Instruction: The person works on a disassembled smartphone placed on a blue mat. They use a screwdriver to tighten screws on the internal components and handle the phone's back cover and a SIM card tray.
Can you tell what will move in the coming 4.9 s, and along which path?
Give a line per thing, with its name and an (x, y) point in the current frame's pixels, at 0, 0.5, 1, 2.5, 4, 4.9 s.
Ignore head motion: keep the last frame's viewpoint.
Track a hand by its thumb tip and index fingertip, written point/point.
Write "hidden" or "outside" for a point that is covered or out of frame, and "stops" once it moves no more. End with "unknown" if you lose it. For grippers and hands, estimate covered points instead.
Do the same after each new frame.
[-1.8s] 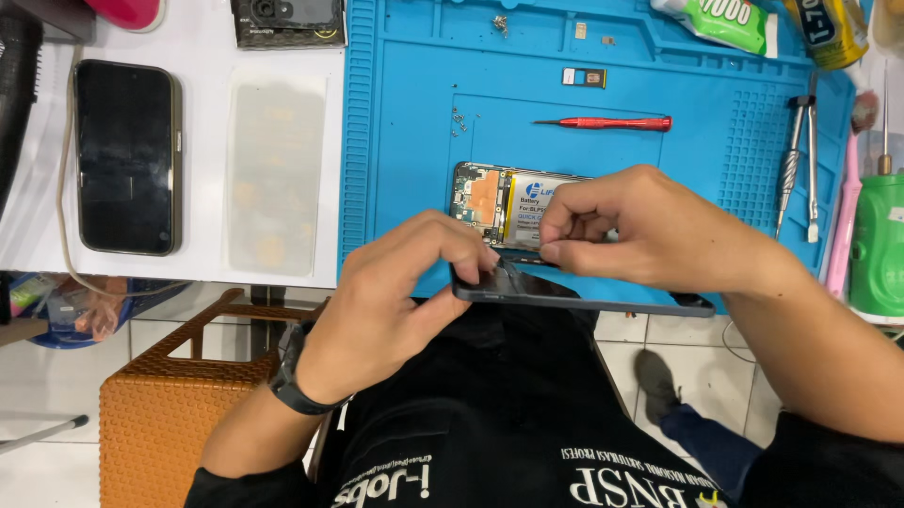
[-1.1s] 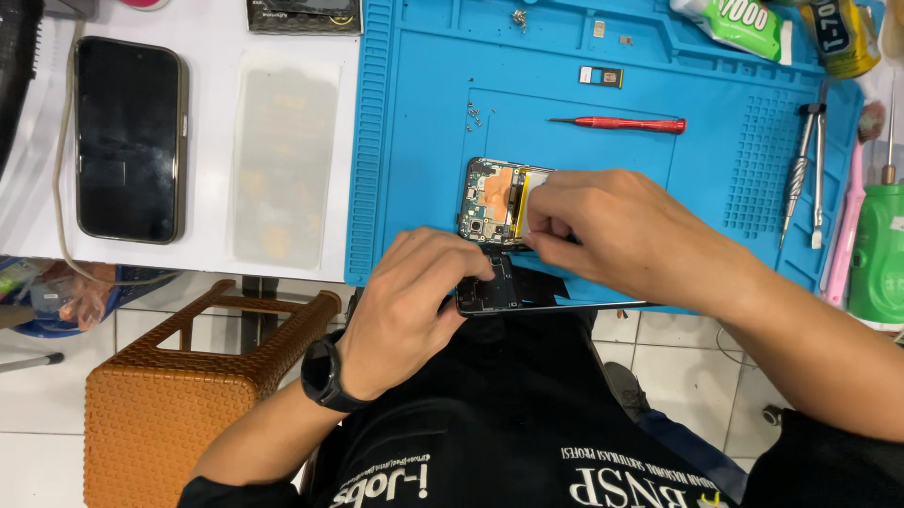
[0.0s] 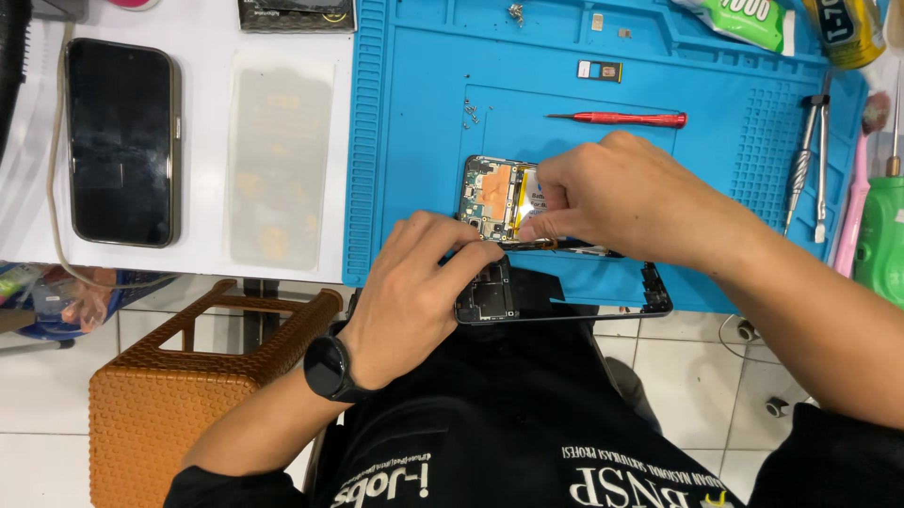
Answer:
left hand: (458, 254)/(492, 249) (474, 250)/(506, 233) (476, 248)/(508, 231) (478, 253)/(497, 243) (476, 247)/(505, 229) (468, 245)/(492, 252)
right hand: (522, 235)/(584, 226) (521, 237)/(580, 223) (525, 236)/(577, 221) (509, 223)/(559, 213) stops

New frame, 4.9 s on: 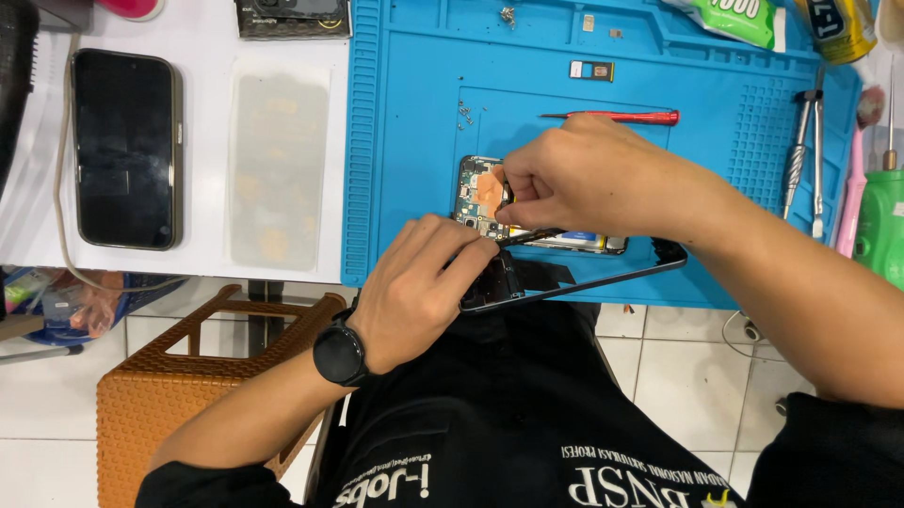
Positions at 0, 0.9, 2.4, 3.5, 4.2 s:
smartphone with OG Plus screen film: (494, 200) (494, 200) (575, 209) (596, 227) (616, 227)
black phone back frame: (561, 268) (563, 211) (553, 208) (563, 218) (577, 226)
left hand: (464, 241)/(487, 248) (500, 263)/(461, 150) (491, 247)/(488, 145) (513, 234)/(508, 190) (516, 213)/(504, 197)
right hand: (502, 216)/(552, 212) (651, 208)/(655, 160) (617, 273)/(632, 165) (633, 240)/(642, 194) (665, 243)/(665, 180)

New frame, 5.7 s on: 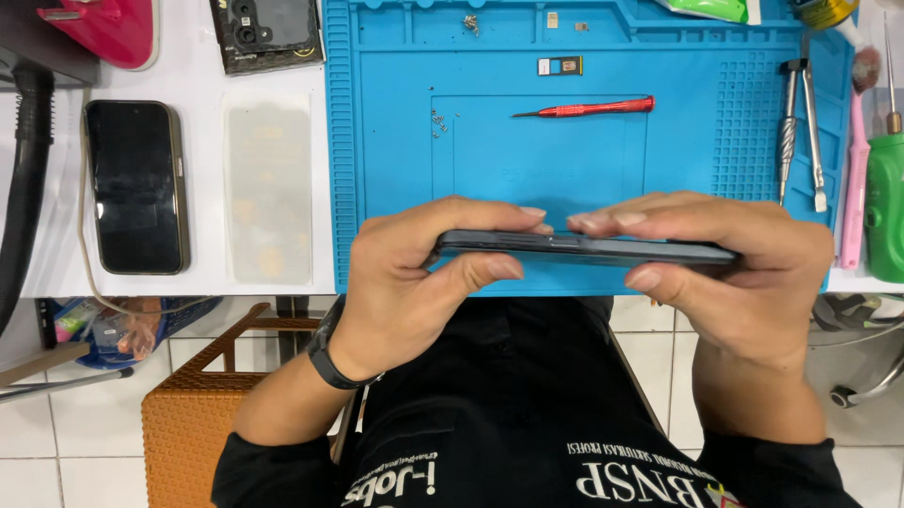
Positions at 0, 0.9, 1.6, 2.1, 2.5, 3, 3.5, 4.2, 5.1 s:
smartphone with OG Plus screen film: (582, 251) (578, 251) (576, 245) (586, 222) (602, 221) (541, 205) (556, 214) (573, 207) (607, 222)
black phone back frame: (582, 246) (578, 243) (576, 239) (586, 213) (602, 212) (548, 193) (556, 210) (573, 199) (607, 217)
left hand: (522, 265)/(527, 217) (533, 259)/(536, 225) (537, 250)/(547, 226) (541, 225)/(537, 196) (573, 224)/(577, 180) (548, 223)/(532, 140) (546, 232)/(545, 192) (539, 215)/(533, 167) (588, 229)/(576, 206)
right hand: (628, 281)/(629, 225) (629, 258)/(629, 223) (601, 256)/(598, 231) (633, 228)/(644, 194) (606, 241)/(622, 176) (598, 239)/(600, 178) (600, 233)/(593, 188) (617, 227)/(601, 182) (622, 232)/(631, 202)

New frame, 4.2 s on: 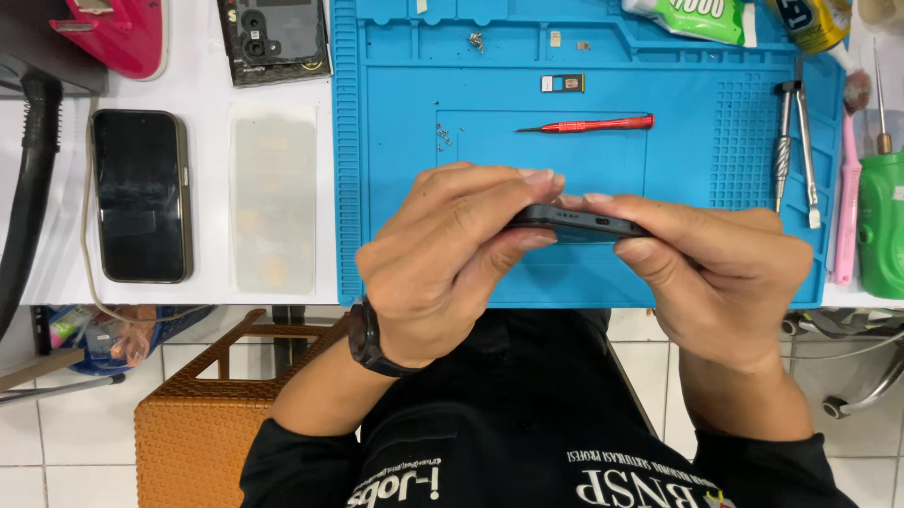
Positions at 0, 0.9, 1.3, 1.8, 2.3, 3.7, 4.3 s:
smartphone with OG Plus screen film: (579, 226) (611, 240) (616, 241) (598, 231) (622, 235) (545, 210) (561, 218)
black phone back frame: (579, 219) (611, 236) (616, 237) (597, 221) (621, 230) (542, 186) (561, 212)
left hand: (547, 234)/(542, 188) (593, 247)/(582, 224) (587, 245)/(584, 232) (561, 234)/(548, 213) (601, 245)/(601, 217) (515, 214)/(481, 157) (540, 221)/(539, 201)
right hand: (622, 246)/(605, 200) (625, 250)/(634, 220) (624, 250)/(634, 220) (631, 238)/(638, 199) (636, 239)/(657, 212) (585, 224)/(598, 187) (554, 234)/(565, 179)

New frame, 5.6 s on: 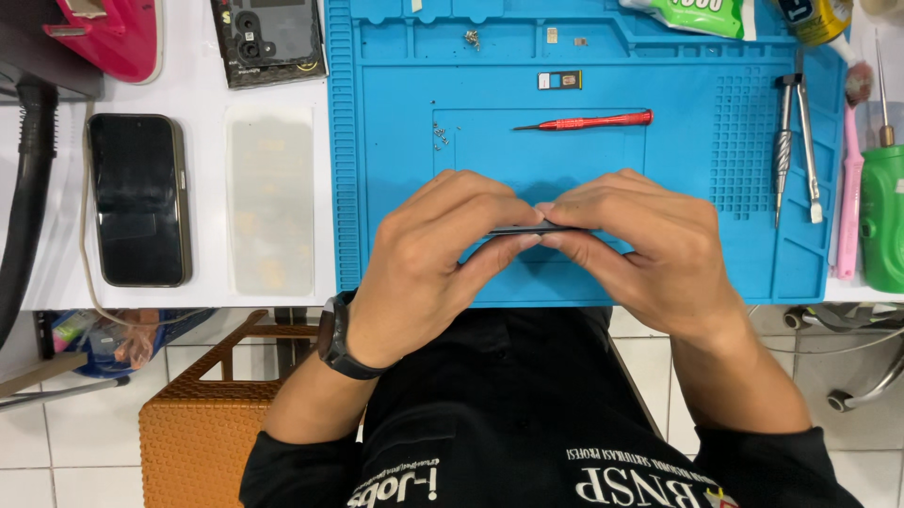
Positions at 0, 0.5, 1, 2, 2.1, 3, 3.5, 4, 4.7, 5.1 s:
smartphone with OG Plus screen film: (541, 230) (559, 223) (577, 228) (576, 224) (572, 224) (526, 211) (486, 227) (522, 241) (530, 245) (698, 155)
black phone back frame: (541, 229) (559, 219) (577, 224) (576, 222) (572, 221) (526, 204) hidden hidden hidden hidden
left hand: (533, 236)/(532, 221) (540, 235)/(535, 213) (557, 232)/(559, 217) (555, 238)/(543, 210) (562, 242)/(537, 197) (481, 223)/(468, 202) (448, 205)/(425, 172) (490, 223)/(454, 200) (502, 226)/(461, 196) (447, 164)/(444, 232)
right hand: (542, 238)/(545, 218) (586, 227)/(595, 209) (578, 233)/(579, 215) (609, 243)/(620, 202) (607, 241)/(615, 205) (564, 230)/(579, 181) (559, 296)/(500, 156) (604, 262)/(491, 276) (601, 265)/(487, 230) (788, 165)/(596, 158)

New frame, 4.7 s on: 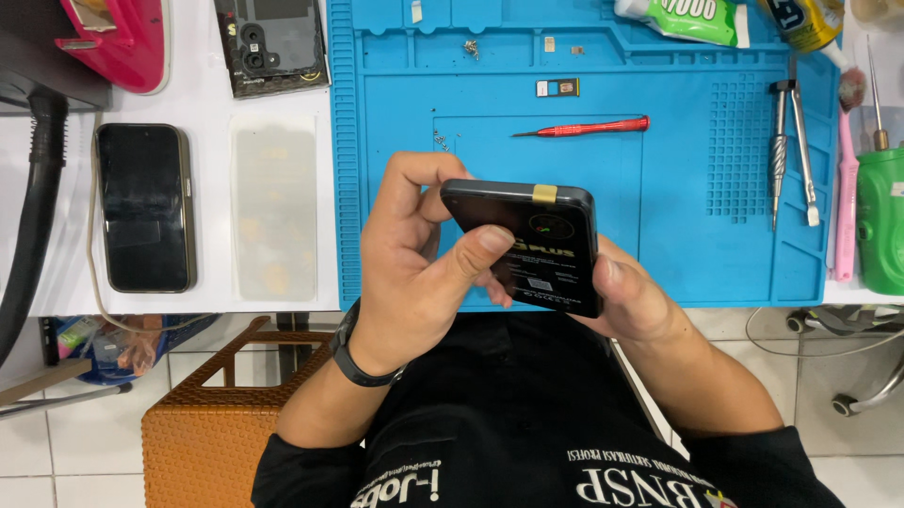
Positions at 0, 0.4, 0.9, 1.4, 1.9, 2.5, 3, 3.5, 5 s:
smartphone with OG Plus screen film: (530, 248) (692, 160) (765, 184) (772, 189) (760, 191) (751, 191) (683, 218) (664, 225) (641, 227)
SIM card tray: (557, 87) (557, 87) (557, 87) hidden hidden (579, 74) (598, 140) (588, 149) (572, 165)
left hand: (502, 231)/(463, 201) (449, 170)/(446, 236) (543, 77)/(544, 68) (548, 76)/(542, 80) (551, 89)/(548, 86) (596, 53)/(584, 47) (583, 126)/(574, 128) (567, 147)/(564, 148) (571, 176)/(546, 194)
right hand: (600, 268)/(488, 235) (779, 170)/(593, 164) (844, 194)/(678, 184) (849, 196)/(680, 193) (841, 196)/(677, 193) (829, 194)/(669, 201) (749, 206)/(615, 237) (725, 206)/(589, 246) (710, 226)/(564, 229)

